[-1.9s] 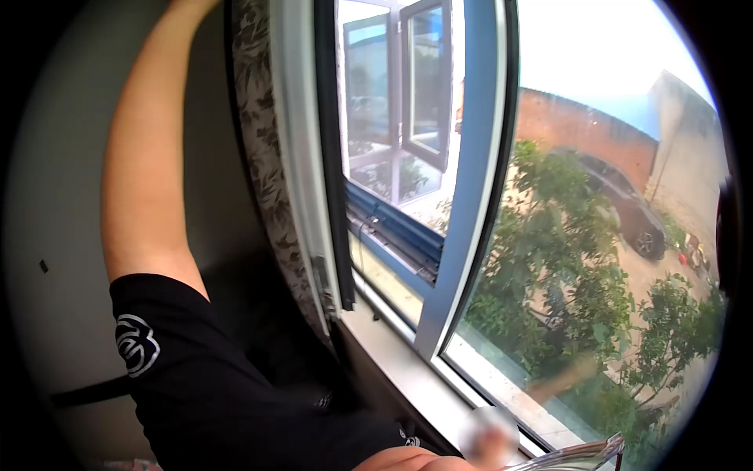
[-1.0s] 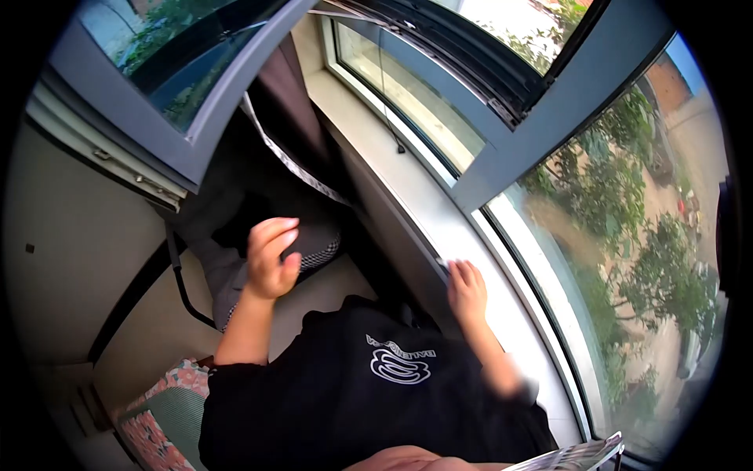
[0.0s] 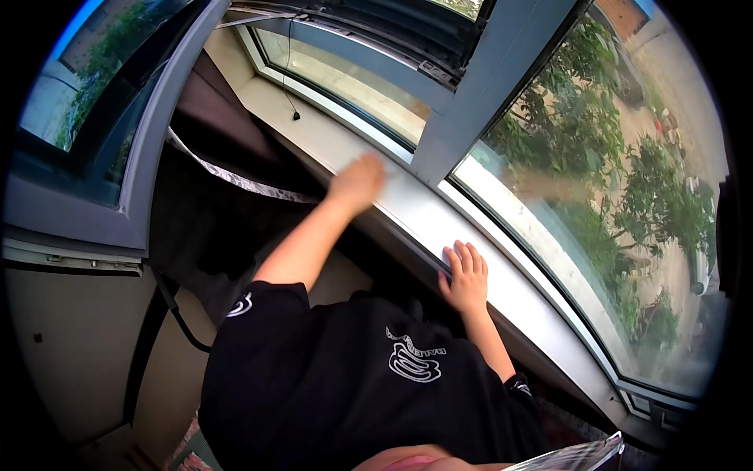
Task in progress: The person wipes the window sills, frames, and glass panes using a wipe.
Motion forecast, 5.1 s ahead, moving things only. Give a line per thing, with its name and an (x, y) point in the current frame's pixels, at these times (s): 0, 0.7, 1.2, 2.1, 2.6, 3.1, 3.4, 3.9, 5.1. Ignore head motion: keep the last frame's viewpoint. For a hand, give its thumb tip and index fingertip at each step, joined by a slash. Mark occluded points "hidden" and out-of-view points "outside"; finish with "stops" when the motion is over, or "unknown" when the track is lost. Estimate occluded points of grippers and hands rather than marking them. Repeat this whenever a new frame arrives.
white wipe: (384, 168) (329, 95) (411, 152) (470, 132) hidden outside (584, 16) hidden hidden
left hand: (381, 180)/(378, 165) (331, 102)/(327, 98) (410, 157)/(410, 156) (479, 168)/(464, 124) unknown

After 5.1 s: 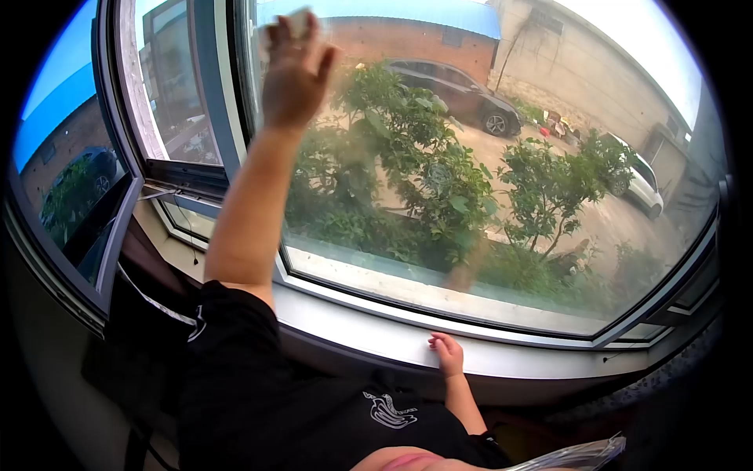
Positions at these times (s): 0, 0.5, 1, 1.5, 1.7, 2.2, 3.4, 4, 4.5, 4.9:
white wipe: (294, 24) (293, 40) (471, 191) (477, 73) (483, 231) (269, 61) (237, 281) (289, 304) (345, 325) (232, 295)
left hand: (357, 68)/(325, 23) (320, 70)/(292, 37) (455, 234)/(483, 191) (504, 150)/(509, 97) (461, 278)/(493, 248) (309, 99)/(268, 61) (247, 290)/(238, 277) (296, 322)/(292, 305) (345, 352)/(345, 329) (254, 302)/(246, 293)

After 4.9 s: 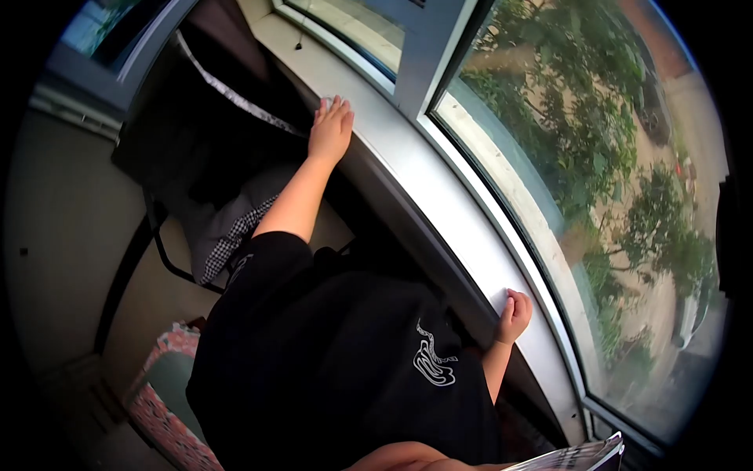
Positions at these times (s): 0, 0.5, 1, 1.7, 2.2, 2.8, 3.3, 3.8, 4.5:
white wipe: (331, 102) (361, 153) (271, 58) (244, 30) (313, 101) (368, 160) (352, 139) (367, 161) (388, 181)
left hand: (358, 122)/(351, 106) (391, 168)/(366, 151) (279, 55)/(275, 58) (246, 30)/(254, 29) (326, 113)/(313, 101) (386, 178)/(366, 152) (382, 151)/(358, 137) (400, 175)/(380, 161) (412, 190)/(391, 176)
right hand: (510, 299)/(510, 293) (501, 287)/(498, 281) (420, 209)/(416, 194) (419, 214)/(421, 192) (414, 210)/(418, 186) (419, 209)/(416, 192) (512, 315)/(510, 306) (519, 331)/(521, 323) (516, 333)/(520, 322)

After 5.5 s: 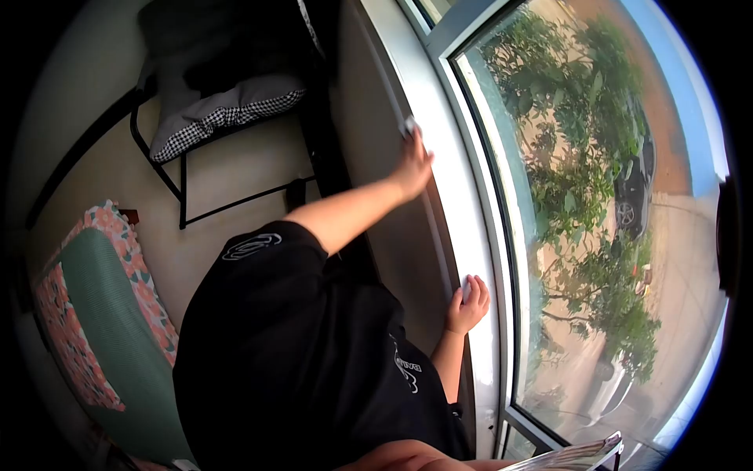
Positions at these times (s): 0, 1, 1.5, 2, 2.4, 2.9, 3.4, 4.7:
white wipe: (408, 126) (450, 279) (466, 347) (415, 189) (460, 320) (463, 344) (459, 317) (466, 373)
left hand: (435, 156)/(414, 128) (445, 231)/(461, 268) (465, 160)/(468, 168) (445, 160)/(468, 145) (449, 165)/(469, 150) unknown
right hand: (461, 289)/(471, 277) (470, 296)/(459, 271) (461, 344)/(472, 344) (385, 186)/(412, 197) (456, 275)/(456, 306) (466, 308)/(460, 331) (456, 281)/(458, 306) (463, 354)/(466, 364)

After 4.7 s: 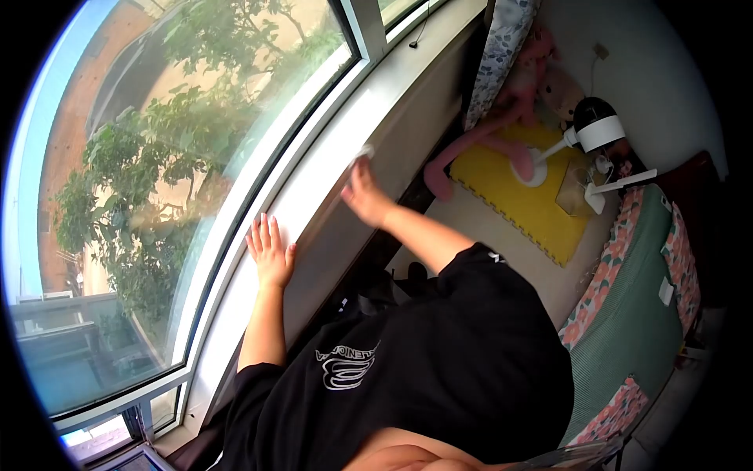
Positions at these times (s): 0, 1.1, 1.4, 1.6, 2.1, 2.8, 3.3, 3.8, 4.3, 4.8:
white wipe: (365, 153) (389, 132) (408, 64) (383, 71) (393, 63) (372, 124) (436, 72) (473, 26) (470, 35) (488, 17)
left hand: (293, 243)/(271, 218) (292, 251)/(273, 230) (292, 251)/(271, 232) (293, 251)/(269, 233) (289, 253)/(268, 232) (290, 250)/(271, 232) (364, 136)/(340, 111) (414, 78)/(389, 58) (417, 78)/(394, 61) unknown
right hand: (341, 190)/(357, 158) (368, 166)/(384, 134) (402, 87)/(406, 68) (380, 103)/(380, 82) (394, 92)/(391, 72) (388, 149)/(380, 115) (409, 95)/(427, 82) (452, 40)/(464, 36) (456, 37)/(465, 39) (476, 12)/(486, 16)

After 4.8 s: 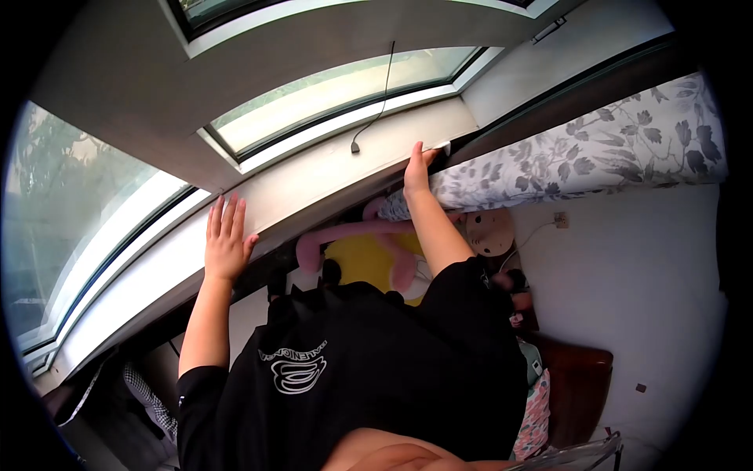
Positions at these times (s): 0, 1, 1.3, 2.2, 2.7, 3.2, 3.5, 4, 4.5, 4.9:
white wipe: (439, 148) (518, 1) outside (223, 22) hidden (142, 62) (94, 42) (191, 98) (254, 124) hidden
right hand: (426, 138)/(442, 142) (485, 13)/(501, 0) (415, 18)/outside (234, 49)/(214, 21) unknown

